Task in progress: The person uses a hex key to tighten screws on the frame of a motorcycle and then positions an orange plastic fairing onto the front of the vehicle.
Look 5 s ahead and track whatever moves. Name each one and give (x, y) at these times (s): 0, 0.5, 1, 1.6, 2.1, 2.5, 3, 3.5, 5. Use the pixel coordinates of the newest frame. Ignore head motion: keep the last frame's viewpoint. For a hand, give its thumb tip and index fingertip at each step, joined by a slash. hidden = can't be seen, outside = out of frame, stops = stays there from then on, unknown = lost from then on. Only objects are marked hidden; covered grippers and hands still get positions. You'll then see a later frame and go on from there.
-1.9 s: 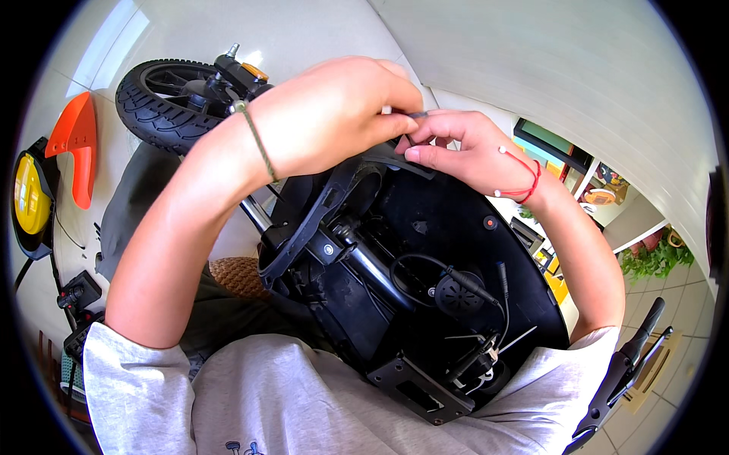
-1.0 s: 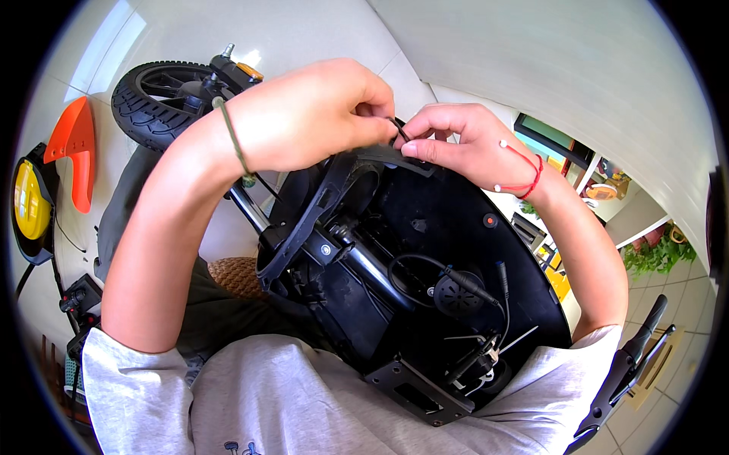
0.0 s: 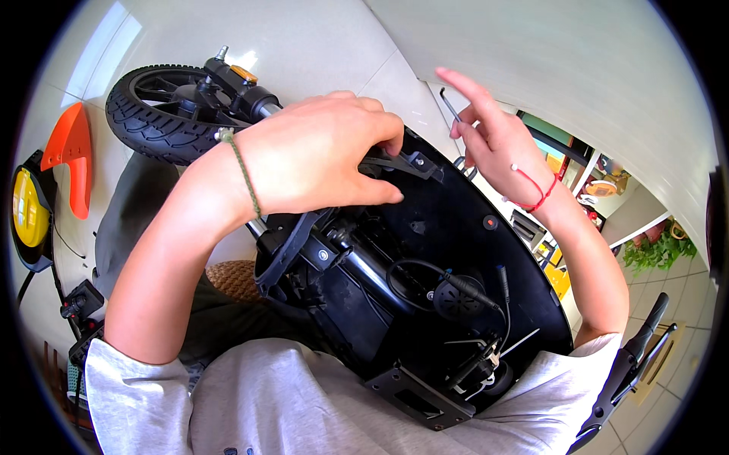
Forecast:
L-shaped hex key: (451, 108) (450, 136) (464, 103) (333, 298) (274, 381) (270, 392) (267, 404) (138, 295) (127, 229)
left hand: (379, 183)/(380, 150) (361, 165)/(388, 147) outside unknown
right hand: (472, 132)/(441, 97) (459, 187)/(443, 157) (482, 139)/(472, 128) unknown

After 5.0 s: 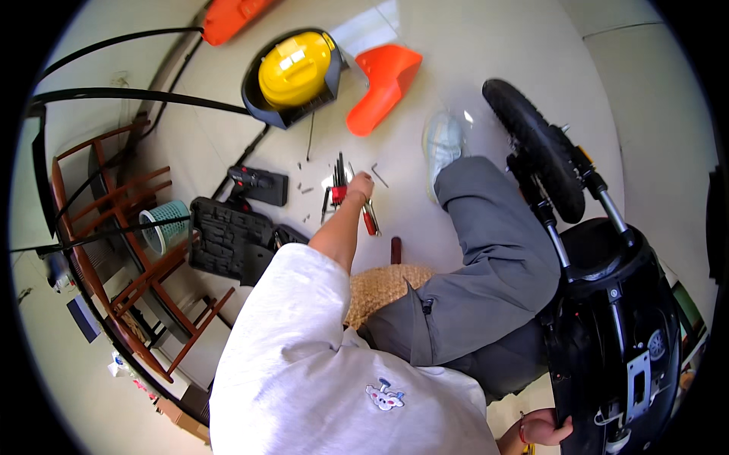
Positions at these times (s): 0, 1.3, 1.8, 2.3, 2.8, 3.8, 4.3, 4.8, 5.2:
large orange plastic front fairing: (233, 16) (233, 16) (251, 1) (259, 3) (274, 2) outside (186, 90) (157, 307) (584, 181)
left hand: (370, 181)/(370, 178) (272, 19)/(276, 25) outside/(276, 3) (290, 1)/(296, 4) (309, 7)/(310, 10) (413, 39)/(404, 16) (399, 294)/(384, 259) (429, 372)/(409, 364) (410, 366)/(403, 341)
right hand: (568, 424)/(577, 417) (600, 370)/(603, 360) (625, 337)/(624, 330) (632, 333)/(630, 325) (631, 333)/(627, 324) (531, 370)/(536, 352) (484, 342)/(466, 288) (471, 286)/(480, 263) (487, 284)/(487, 273)

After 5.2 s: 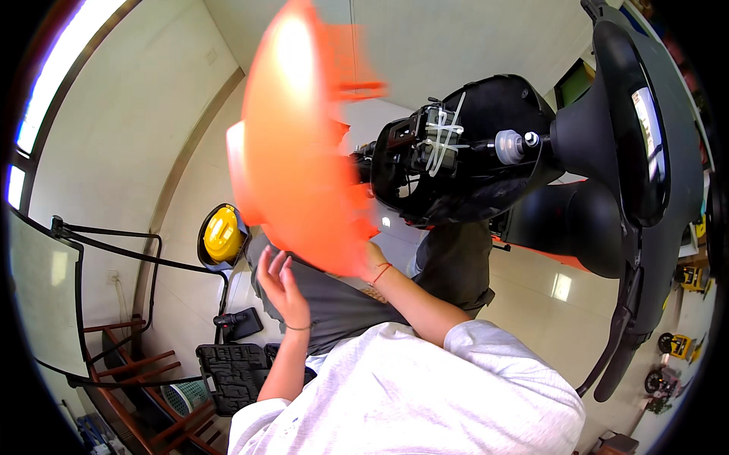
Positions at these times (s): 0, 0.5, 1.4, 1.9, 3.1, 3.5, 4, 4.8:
large orange plastic front fairing: (296, 154) (413, 138) (414, 170) (372, 149) (443, 144) (435, 133) (420, 135) (450, 151)
left hand: (287, 270)/(269, 253) (317, 230)/(337, 235) (337, 251)/(352, 242) (336, 240)/(356, 237) (359, 206)/(375, 211) (358, 199)/(375, 203) (359, 199)/(377, 204) (384, 207)/(403, 213)
right hand: (348, 240)/(344, 236) (381, 228)/(363, 228) (412, 255)/(391, 253) (420, 225)/(422, 181) (476, 204)/(470, 204) (469, 199)/(468, 177) (458, 199)/(460, 180) (478, 220)/(482, 216)

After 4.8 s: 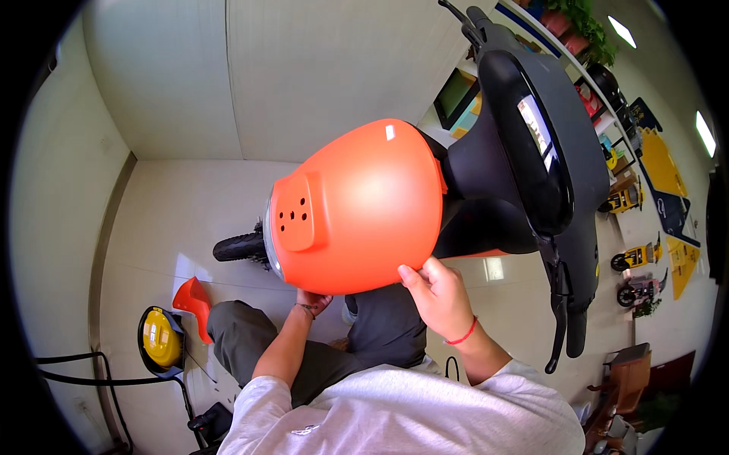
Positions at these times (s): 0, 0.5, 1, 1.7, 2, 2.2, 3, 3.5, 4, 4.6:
right hand: (403, 269)/(404, 262) (407, 258)/(433, 271) (405, 250)/(432, 266) (419, 234)/(440, 229) (416, 236)/(432, 233) (417, 239)/(431, 240) (416, 234)/(428, 241) (423, 238)/(436, 248) (421, 238)/(444, 214) (415, 240)/(449, 195)

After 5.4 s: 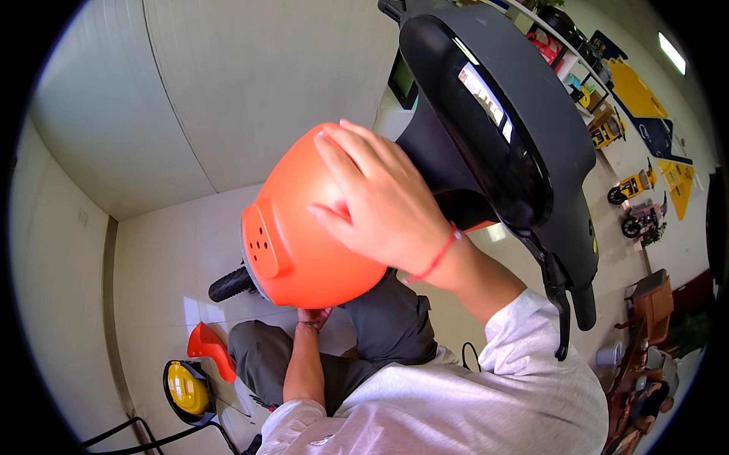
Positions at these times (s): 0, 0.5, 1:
right hand: (327, 201)/(331, 144) (316, 177)/(332, 144) (321, 163)/(336, 135)

